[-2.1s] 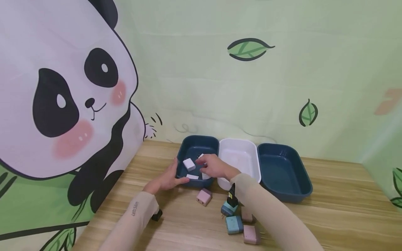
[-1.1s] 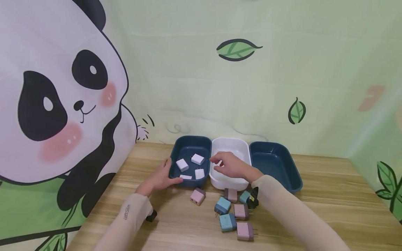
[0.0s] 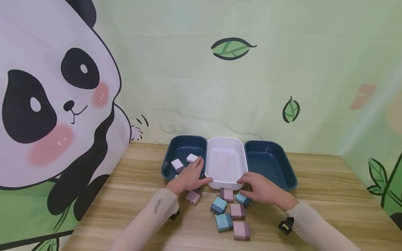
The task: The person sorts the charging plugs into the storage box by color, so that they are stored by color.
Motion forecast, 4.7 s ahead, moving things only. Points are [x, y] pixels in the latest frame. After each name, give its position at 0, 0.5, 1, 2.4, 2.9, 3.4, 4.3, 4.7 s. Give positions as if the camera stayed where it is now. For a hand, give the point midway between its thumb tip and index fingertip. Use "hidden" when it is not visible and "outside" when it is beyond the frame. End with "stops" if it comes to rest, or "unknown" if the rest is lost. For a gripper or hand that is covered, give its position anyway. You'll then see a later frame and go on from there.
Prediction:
blue charging plug: [242, 199] [242, 199] [243, 197] [244, 196] [245, 197] [245, 196] [241, 178] [234, 169]
right hand: [233, 184] [237, 190] [236, 192] [238, 192] [239, 191] [239, 191] [235, 173] [229, 165]

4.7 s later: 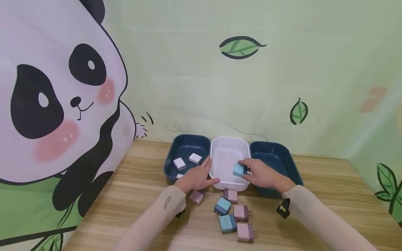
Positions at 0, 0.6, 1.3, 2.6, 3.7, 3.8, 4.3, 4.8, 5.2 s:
blue charging plug: [240, 170] [232, 161] [228, 159] [224, 160] [223, 166] stops
right hand: [234, 166] [227, 158] [223, 156] [219, 156] [223, 168] [224, 172] [227, 191] [224, 211] [222, 215]

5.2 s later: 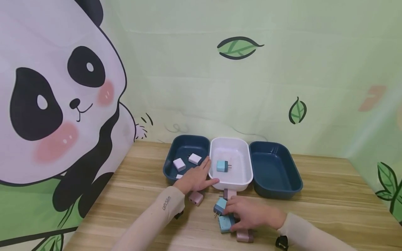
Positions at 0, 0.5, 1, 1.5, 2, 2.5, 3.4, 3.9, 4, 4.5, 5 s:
blue charging plug: [227, 223] [227, 223] [227, 223] [225, 224] [225, 216] [232, 198] [242, 176] [242, 172] [242, 171] [240, 165] [239, 162]
right hand: [222, 215] [221, 217] [220, 217] [219, 216] [220, 209] [226, 193] [235, 172] [235, 168] [235, 167] [233, 162] [233, 158]

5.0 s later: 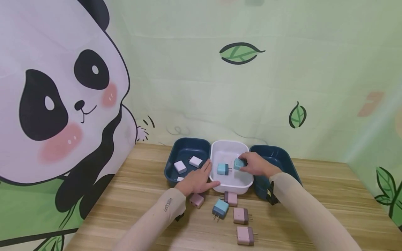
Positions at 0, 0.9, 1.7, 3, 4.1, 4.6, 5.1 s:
blue charging plug: [220, 208] [220, 208] [220, 208] [220, 208] [219, 218] [221, 221] [224, 215]
right hand: [233, 161] [233, 159] [230, 166] [219, 200] [215, 210] [217, 214] [220, 209]

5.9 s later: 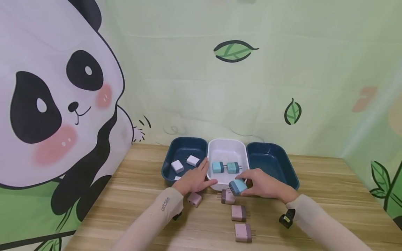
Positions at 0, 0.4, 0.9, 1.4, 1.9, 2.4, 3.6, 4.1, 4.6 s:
blue charging plug: [238, 186] [240, 179] [239, 175] [238, 175] [236, 175] [232, 178] stops
right hand: [232, 183] [234, 176] [234, 172] [231, 171] [230, 171] [229, 170] [243, 165] [258, 164] [275, 168]

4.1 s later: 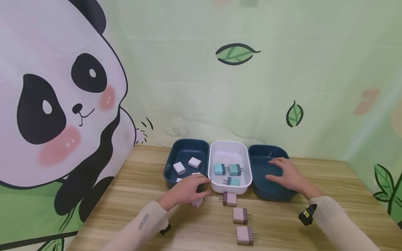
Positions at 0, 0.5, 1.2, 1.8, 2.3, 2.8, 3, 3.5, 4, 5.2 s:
pink charging plug: [197, 203] [197, 203] [197, 202] [197, 202] [204, 203] [216, 199] [220, 195] [231, 183] [244, 175] [258, 172]
left hand: [207, 182] [200, 194] [198, 195] [198, 196] [204, 196] [215, 191] [219, 188] [230, 178] [241, 171] [254, 167]
right hand: [260, 166] [276, 170] [280, 175] stops

